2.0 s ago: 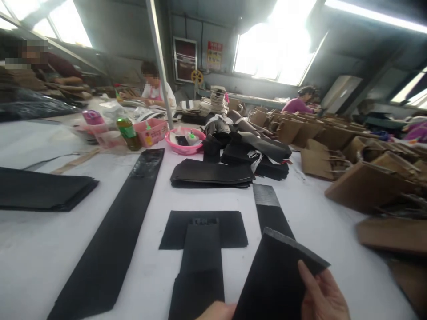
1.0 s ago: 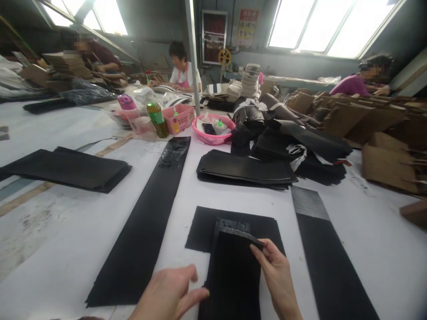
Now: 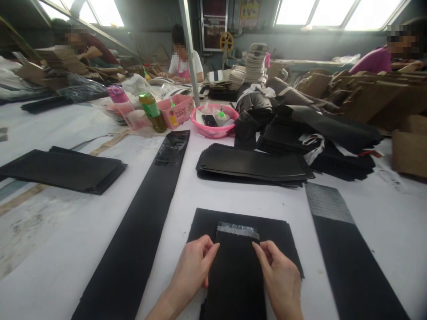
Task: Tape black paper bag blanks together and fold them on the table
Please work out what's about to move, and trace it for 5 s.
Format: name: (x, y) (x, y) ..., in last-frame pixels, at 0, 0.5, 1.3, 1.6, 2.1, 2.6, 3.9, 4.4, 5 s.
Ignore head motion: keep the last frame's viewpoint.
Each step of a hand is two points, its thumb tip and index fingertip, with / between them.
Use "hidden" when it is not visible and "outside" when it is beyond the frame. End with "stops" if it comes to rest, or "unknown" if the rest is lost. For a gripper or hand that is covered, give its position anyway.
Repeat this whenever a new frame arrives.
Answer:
right hand: (255, 244)/(258, 255) (255, 243)/(259, 252) (256, 243)/(262, 247) stops

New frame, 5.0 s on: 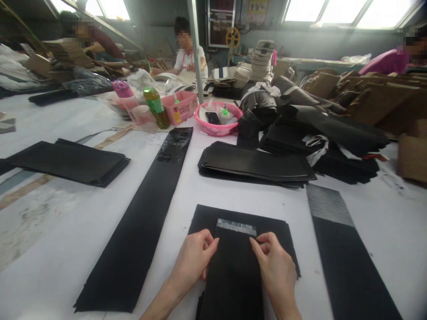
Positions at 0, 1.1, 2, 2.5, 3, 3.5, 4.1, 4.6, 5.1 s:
black paper blank with silvery taped end: (234, 276) (234, 274) (232, 283) (231, 293) (231, 295) (232, 296) (232, 296) (233, 296) (232, 291)
left hand: (219, 237)/(212, 251) (219, 238)/(212, 252) (216, 240)/(213, 243) (226, 246)/(237, 238) (230, 242)/(236, 242) (227, 235)/(235, 222) (228, 236)/(234, 231) (228, 235)/(237, 227) (228, 235)/(238, 226)
right hand: (254, 239)/(259, 244) (256, 240)/(260, 243) (257, 241)/(261, 243) (255, 239)/(254, 240) (247, 235)/(244, 228) (245, 231)/(244, 227) (243, 235)/(239, 232) (246, 235)/(238, 229) (247, 235)/(239, 228)

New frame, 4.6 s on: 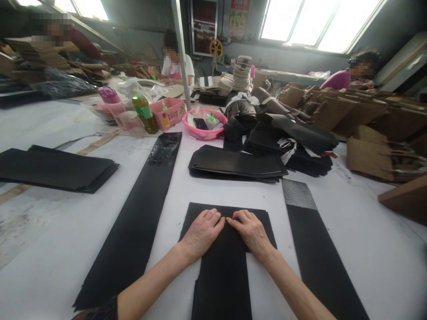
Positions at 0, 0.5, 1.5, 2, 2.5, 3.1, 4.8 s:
black paper blank with silvery taped end: (224, 274) (224, 270) (224, 268) (224, 269) (223, 270) (221, 272) (215, 232)
black paper blank with glossy glued end: (225, 219) (226, 218) (231, 218) (235, 219) (236, 219) hidden hidden
left hand: (218, 225)/(226, 218) (219, 225)/(227, 217) (219, 227)/(229, 218) (220, 226)/(233, 219) (222, 226)/(237, 219) (221, 226)/(230, 221) (212, 222)/(218, 217)
right hand: (234, 224)/(227, 219) (235, 223)/(227, 219) (242, 226)/(236, 222) (244, 225)/(240, 223) (248, 227)/(242, 224) (234, 225)/(229, 216) unknown

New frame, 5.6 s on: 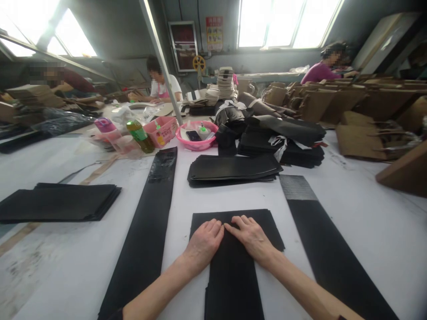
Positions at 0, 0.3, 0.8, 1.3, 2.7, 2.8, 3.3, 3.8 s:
black paper blank with silvery taped end: (232, 276) (234, 274) (235, 275) (233, 283) (233, 318) outside outside outside
black paper blank with glossy glued end: hidden (231, 223) (236, 223) (227, 225) (231, 260) (231, 263) (227, 275) (227, 277)
left hand: (219, 233)/(226, 228) (216, 232)/(224, 227) (213, 232)/(222, 228) (215, 231)/(219, 226) (228, 261)/(224, 271) (227, 263)/(225, 267) (220, 272)/(211, 283) (216, 277)/(214, 272)
right hand: (236, 230)/(226, 225) (247, 228)/(240, 226) (256, 225)/(256, 227) (237, 227)/(239, 228) (239, 260)/(241, 266) (237, 261)/(243, 272) (237, 273)/(244, 287) (241, 276)/(249, 296)

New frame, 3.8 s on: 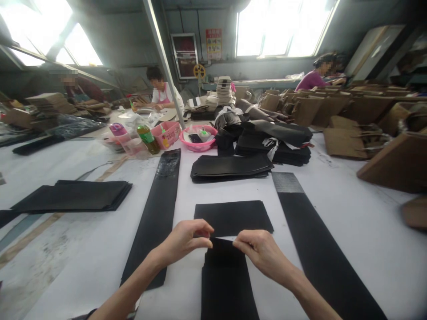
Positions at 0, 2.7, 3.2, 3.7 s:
black paper blank with silvery taped end: (228, 281) (234, 157) (228, 163) (228, 163)
black paper blank with glossy glued end: (224, 242) (236, 161) hidden hidden
left hand: (216, 241)/(215, 240) (200, 152)/(199, 151) (154, 208)/(155, 200) (130, 253)/(132, 247)
right hand: (235, 240)/(241, 254) (269, 154)/(271, 154) unknown

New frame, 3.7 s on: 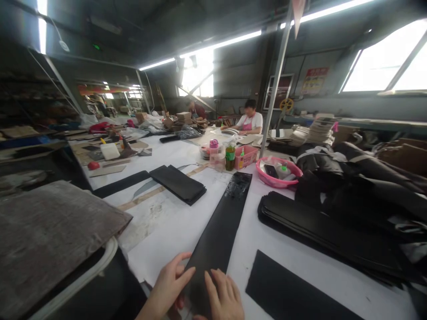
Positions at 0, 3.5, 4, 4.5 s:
black paper blank with glossy glued end: (219, 240) outside outside outside
left hand: (197, 264)/(195, 254) outside/(272, 294) unknown
right hand: (198, 304)/(207, 275) outside unknown

